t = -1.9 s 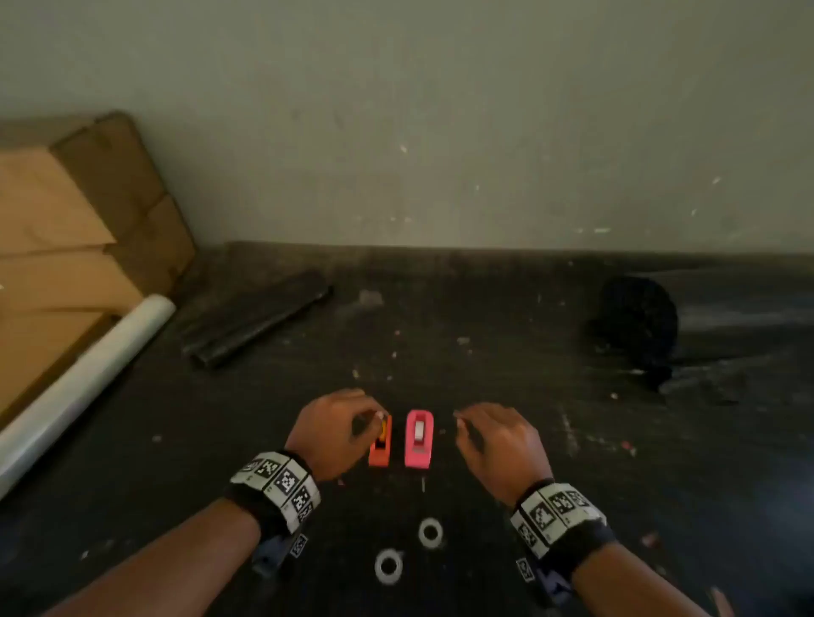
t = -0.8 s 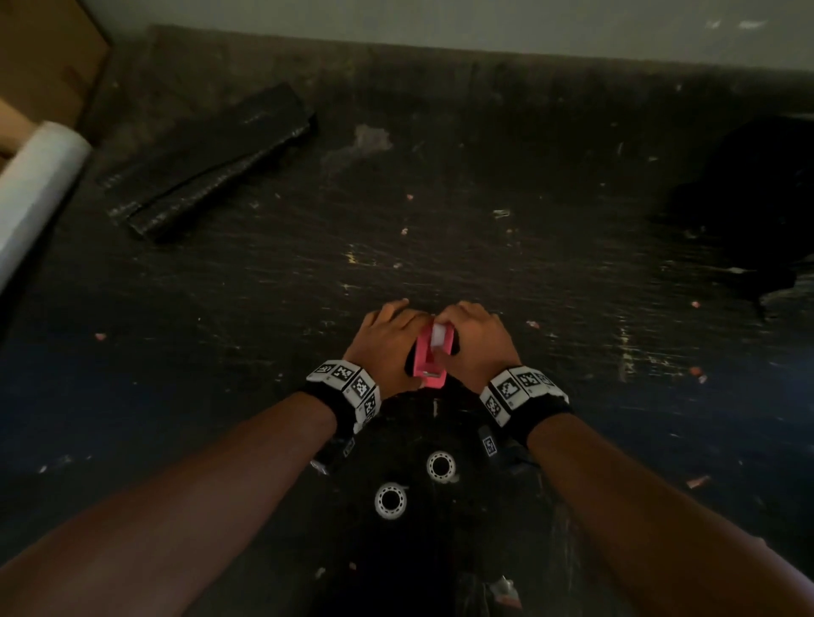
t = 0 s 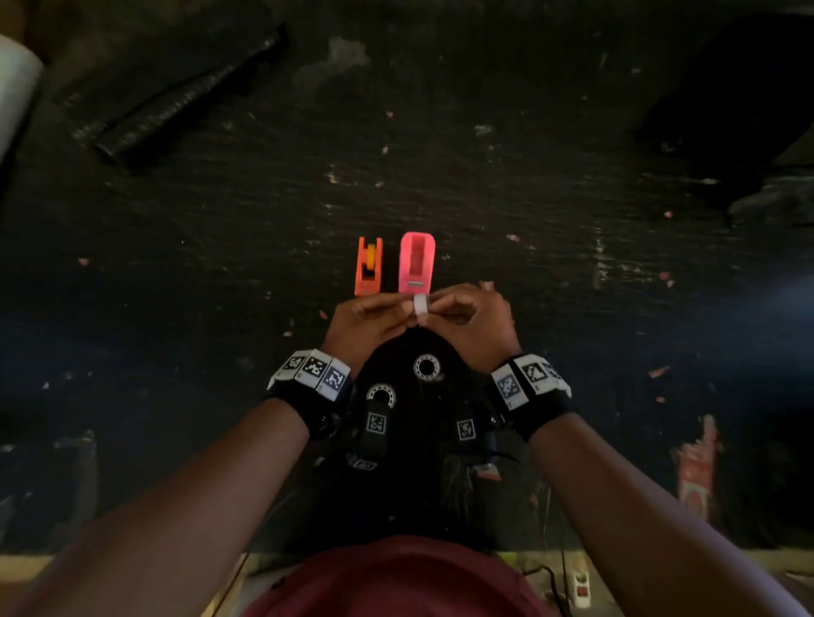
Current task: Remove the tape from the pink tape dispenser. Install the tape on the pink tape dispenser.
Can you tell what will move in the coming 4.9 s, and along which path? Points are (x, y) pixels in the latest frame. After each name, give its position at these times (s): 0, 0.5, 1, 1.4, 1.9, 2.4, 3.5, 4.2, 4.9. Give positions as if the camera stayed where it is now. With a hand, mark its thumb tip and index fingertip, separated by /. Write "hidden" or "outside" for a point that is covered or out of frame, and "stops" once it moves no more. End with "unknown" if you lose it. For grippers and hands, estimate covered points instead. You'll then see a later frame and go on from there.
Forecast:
white tape roll: (421, 305) (463, 341) (464, 338) stops
white tape roll: (427, 368) (427, 368) (420, 349) (418, 354) (415, 345) (420, 324) (418, 256) stops
small clear tape spindle: (418, 305) (376, 342) (397, 352) (410, 355) (414, 345) (419, 324) hidden hidden hidden
left hand: (408, 307)/(413, 297) (373, 349)/(377, 332) (392, 366)/(392, 340) (406, 369)/(408, 346) (417, 359)/(411, 326) (410, 330)/(409, 302) (417, 296)/(409, 234) stops
right hand: (426, 322)/(433, 311) (444, 359)/(450, 327) (424, 360)/(424, 337) (421, 366)/(419, 340) (417, 348)/(421, 331) (427, 328)/(433, 308) (408, 269)/(414, 251) (418, 257)/(420, 254) (421, 258)/(419, 254)

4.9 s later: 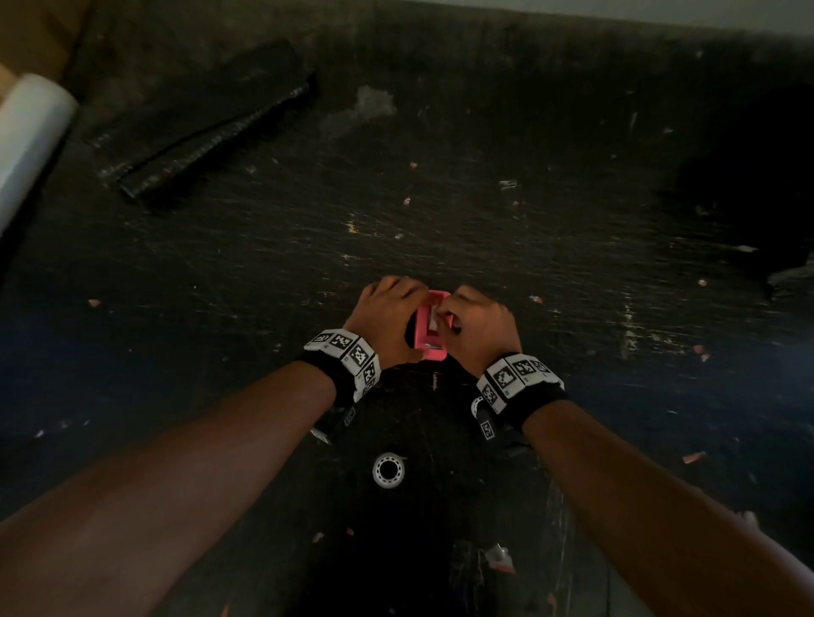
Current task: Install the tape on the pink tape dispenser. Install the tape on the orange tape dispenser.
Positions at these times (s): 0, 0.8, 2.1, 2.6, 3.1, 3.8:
orange tape dispenser body: hidden hidden (402, 329) (430, 366) (436, 411) (461, 429)
orange dispenser side cover: hidden hidden (388, 328) (325, 375) (298, 416) (298, 416)
yellow tape roll: hidden hidden (403, 315) (433, 343) (437, 387) (359, 437)
left hand: (433, 360)/(427, 297) (429, 361)/(430, 299) (388, 370)/(394, 287) (333, 410)/(334, 327) (378, 444)/(379, 374) (358, 454)/(377, 421)
right hand: (439, 322)/(438, 317) (437, 373)/(437, 377) (433, 339)/(451, 308) (430, 382)/(439, 319) (435, 430)/(444, 358) (459, 447)/(468, 378)

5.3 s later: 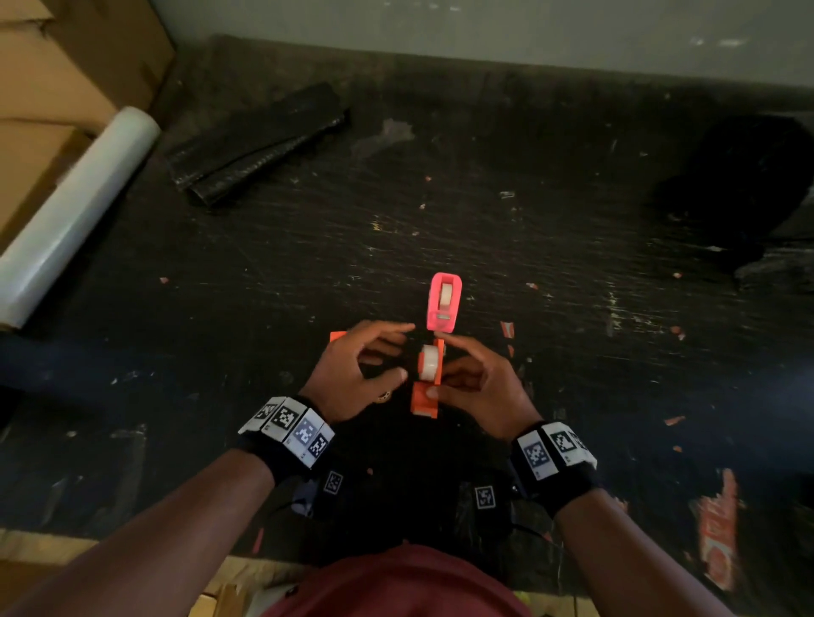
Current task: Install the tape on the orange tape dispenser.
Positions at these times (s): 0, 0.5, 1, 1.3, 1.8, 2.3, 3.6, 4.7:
orange tape dispenser body: (429, 379) (430, 375) (432, 367) (434, 368) (425, 361) (406, 306) (407, 297) (405, 296)
orange dispenser side cover: (337, 337) (339, 355) (406, 356) (414, 361) (414, 354) (398, 299) stops
white tape roll: (429, 363) (431, 358) (434, 350) (437, 351) (428, 345) (410, 299) (408, 289) (407, 287)
left hand: (402, 372)/(411, 325) (342, 369)/(342, 329) (401, 375)/(409, 320) (409, 379)/(416, 322) (411, 372)/(418, 316) (394, 319)/(404, 277) (391, 329)/(413, 272) (383, 338)/(384, 288)
right hand: (429, 398)/(436, 334) (432, 389)/(439, 329) (432, 383)/(441, 323) (436, 387)/(443, 324) (428, 380)/(436, 319) (415, 317)/(421, 281) (407, 315)/(407, 314) (444, 347)/(456, 341)

